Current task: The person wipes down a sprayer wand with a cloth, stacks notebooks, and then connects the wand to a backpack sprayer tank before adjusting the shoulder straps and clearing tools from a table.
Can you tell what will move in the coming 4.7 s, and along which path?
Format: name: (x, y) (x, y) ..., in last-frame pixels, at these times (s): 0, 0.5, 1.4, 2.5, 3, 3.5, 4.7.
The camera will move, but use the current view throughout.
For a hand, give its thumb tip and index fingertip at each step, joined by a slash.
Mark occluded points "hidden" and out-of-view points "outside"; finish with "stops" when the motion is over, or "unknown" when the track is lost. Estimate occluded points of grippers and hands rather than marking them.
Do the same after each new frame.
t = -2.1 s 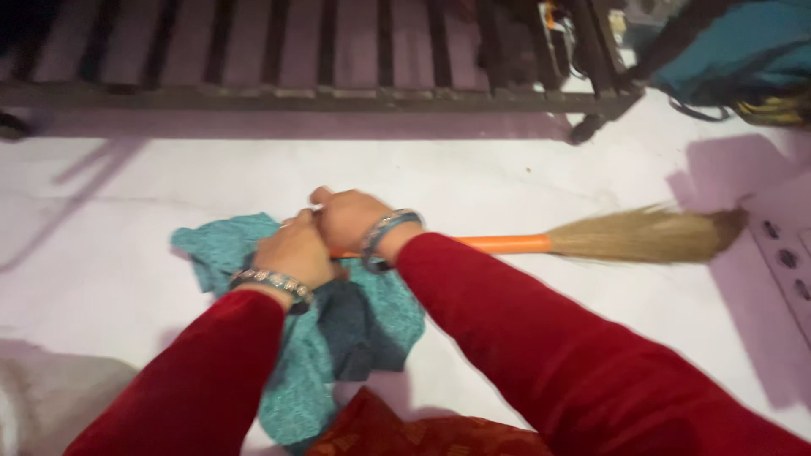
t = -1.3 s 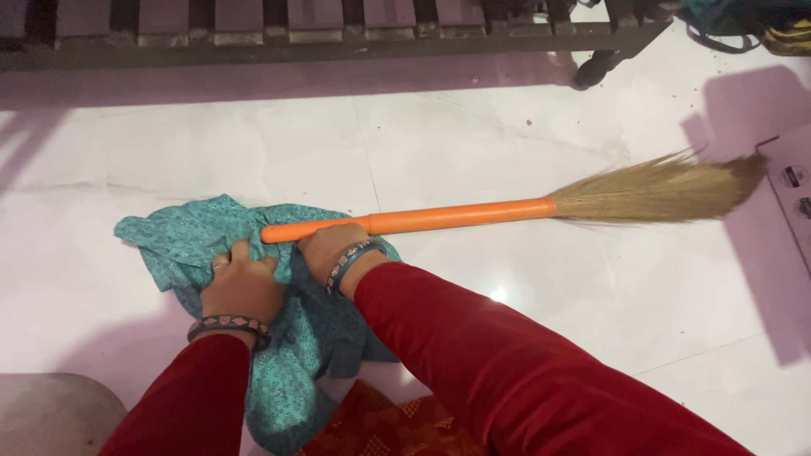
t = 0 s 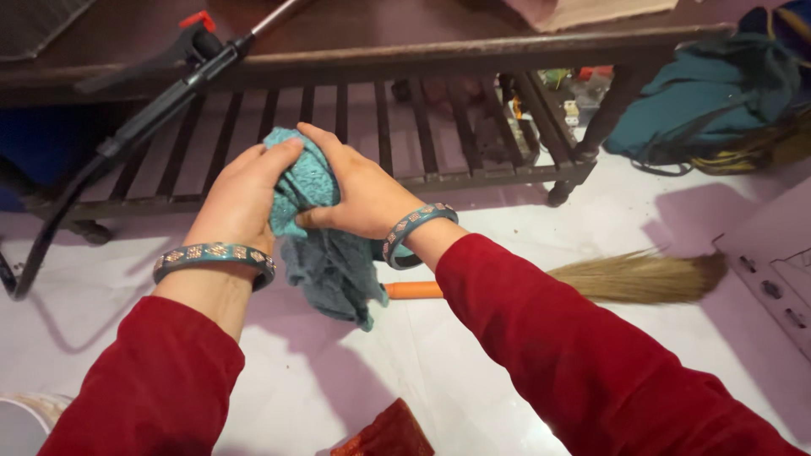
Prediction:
teal patterned cloth: (314, 228) (340, 124) (305, 154) outside (421, 72) outside outside
left hand: (288, 138)/(298, 139) (334, 153)/(279, 60) (272, 83)/(293, 72) outside outside (226, 36)/(201, 26) (121, 35)/(66, 15)
right hand: (299, 226)/(298, 121) (339, 62)/outside (335, 198)/(308, 79) outside (459, 28)/(445, 19) outside outside

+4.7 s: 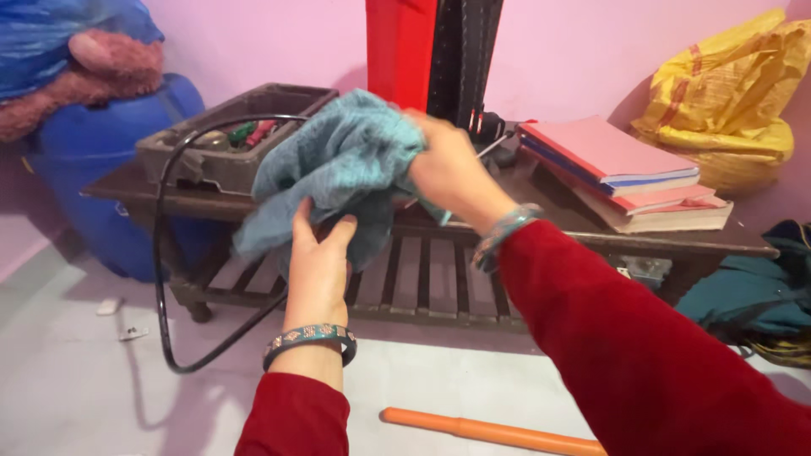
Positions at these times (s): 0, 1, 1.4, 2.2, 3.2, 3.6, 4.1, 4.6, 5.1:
teal patterned cloth: (336, 171) (515, 311) (462, 259) (403, 303) (393, 166) (460, 190) (446, 214) (439, 214) (468, 224)
sprayer wand with red nozzle: (492, 146) (492, 146) (492, 146) (435, 199) (474, 69) (467, 167) (462, 179) (524, 109) (476, 181)
left hand: (354, 216)/(312, 193) (508, 241)/(503, 231) (430, 230)/(411, 225) (378, 253)/(380, 234) (371, 236)/(370, 188) (377, 237)/(380, 208) (371, 239)/(373, 226) (423, 212)/(421, 202) (393, 250)/(383, 242)
right hand: (396, 146)/(386, 134) (502, 256)/(519, 209) (493, 227)/(502, 217) (416, 254)/(431, 233) (377, 149)/(391, 127) (501, 124)/(496, 119) (478, 151)/(482, 138) (444, 169)/(446, 158) (490, 153)/(492, 142)

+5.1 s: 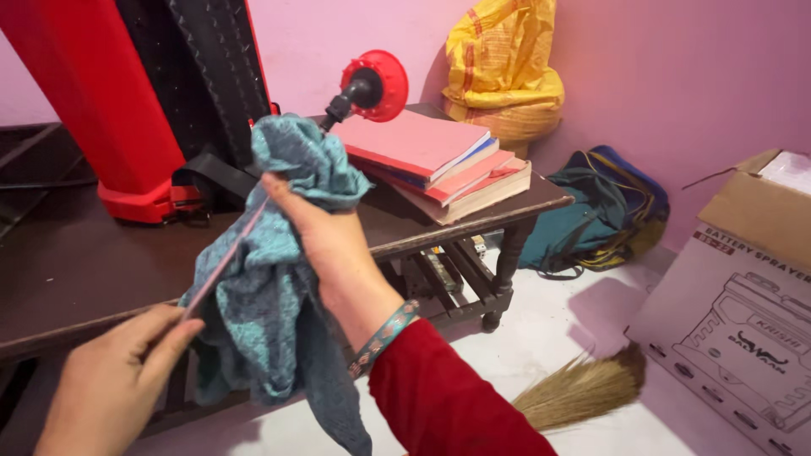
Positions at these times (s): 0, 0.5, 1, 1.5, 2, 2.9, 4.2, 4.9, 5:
teal patterned cloth: (272, 272) (219, 300) (275, 257) (249, 259) (221, 235) (252, 330) (117, 454) (234, 311) (235, 324)
sprayer wand with red nozzle: (243, 234) (255, 143) (146, 271) (156, 273) (176, 271) (238, 285) (130, 245) (273, 171) (272, 173)
left hand: (195, 326)/(182, 318) (184, 270)/(177, 289) (133, 313)/(135, 344) (144, 318)/(157, 342) (177, 288)/(185, 276) (209, 313)/(224, 355) (74, 330)/(61, 300) (141, 398)/(146, 384) (158, 407)/(163, 390)
right hand: (268, 184)/(273, 166) (192, 253)/(195, 229) (280, 182)/(289, 161) (244, 186)/(248, 160) (196, 222)/(247, 164) (275, 178)/(228, 187) (109, 317)/(96, 313) (262, 188)/(237, 201) (262, 192)/(239, 203)

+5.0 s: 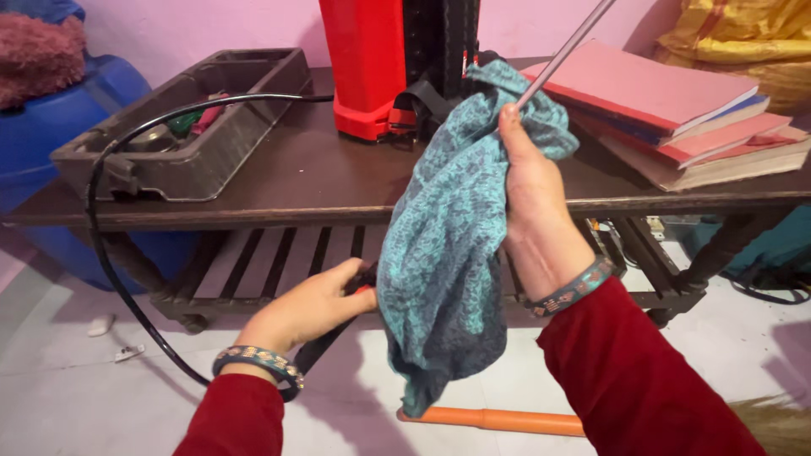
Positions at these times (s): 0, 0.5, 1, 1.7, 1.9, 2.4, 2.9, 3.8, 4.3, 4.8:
teal patterned cloth: (450, 234) (366, 286) (340, 345) (344, 320) (348, 342) (417, 292) (404, 289) (389, 301) (419, 252) (422, 269)
sprayer wand with red nozzle: (539, 82) (402, 112) (358, 100) (326, 126) (393, 121) outside (524, 82) (518, 112) (550, 96) (497, 109)
left hand: (376, 286)/(373, 274) (377, 181)/(361, 193) (323, 139)/(347, 165) (219, 118)/(318, 171) (287, 104)/(360, 157) (397, 201)/(381, 163) (265, 265)/(242, 253) (267, 273)/(253, 269) (335, 287)/(341, 316) (380, 253)/(383, 241)
right hand: (510, 106)/(479, 116) (401, 183)/(356, 191) (346, 264)/(336, 291) (297, 352)/(285, 330) (293, 373)/(278, 323) (401, 192)/(382, 202) (408, 185)/(391, 202) (383, 191)/(368, 221) (444, 151)/(434, 185) (375, 201)/(389, 154)

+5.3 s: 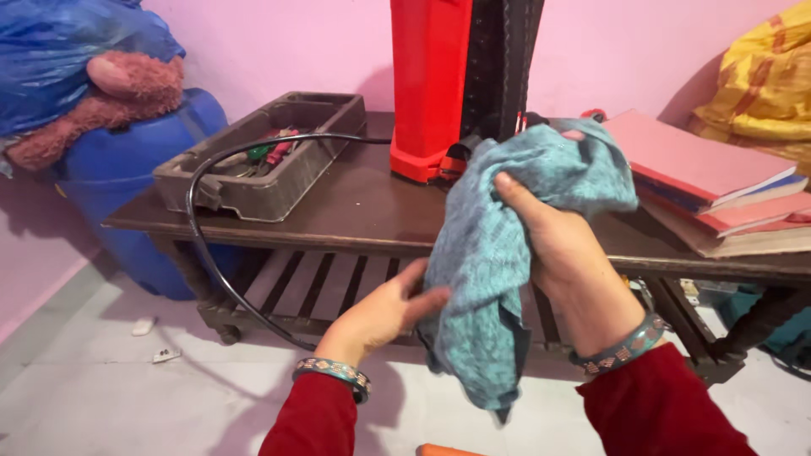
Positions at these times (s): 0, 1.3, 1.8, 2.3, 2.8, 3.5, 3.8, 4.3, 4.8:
teal patterned cloth: (494, 247) hidden (385, 238) (424, 239) (360, 40) (463, 222) (504, 269) (702, 59) (701, 65)
left hand: (444, 290)/(450, 269) (309, 217)/(317, 218) (309, 213)/(330, 211) (330, 218)/(336, 222) (332, 216)/(338, 213) (444, 186)/(435, 165) (460, 184)/(470, 183) (568, 176)/(567, 162) (622, 193)/(602, 200)

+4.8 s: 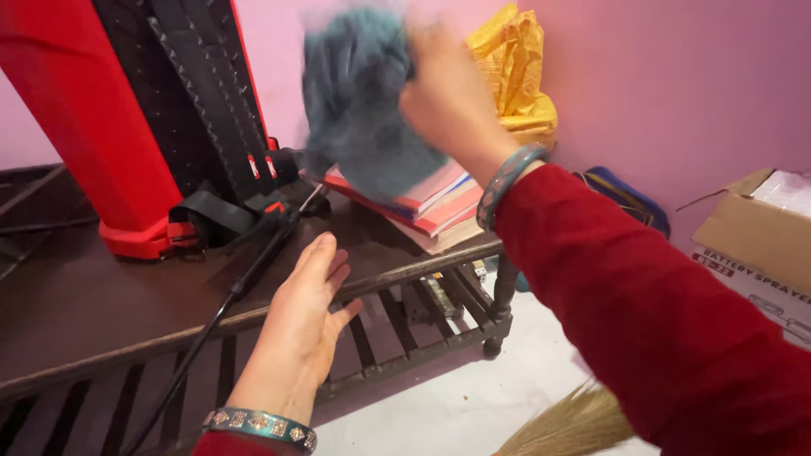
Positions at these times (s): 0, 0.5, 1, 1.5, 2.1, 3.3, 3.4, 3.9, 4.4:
teal patterned cloth: (361, 108) (364, 226) (328, 346) (383, 396) (523, 402) stops
stack of pink notebooks: (424, 203) (424, 203) (424, 203) (424, 203) (424, 203) (468, 189) (467, 189) (463, 190) (460, 202)
left hand: (325, 237)/(331, 240) (296, 272)/(301, 272) (297, 320)/(308, 316) (368, 348)/(355, 386) (388, 192)/(386, 208) (424, 200)/(403, 208) (427, 197)/(399, 204) (423, 197)/(404, 201) (410, 209)/(398, 210)
right hand: (427, 91)/(415, 53) (385, 227)/(368, 205) (334, 347)/(344, 320) (367, 325)/(366, 313) (421, 201)/(425, 186) (496, 188)/(521, 172) (495, 188)/(522, 171) (508, 185)/(523, 186) (524, 189)/(516, 210)

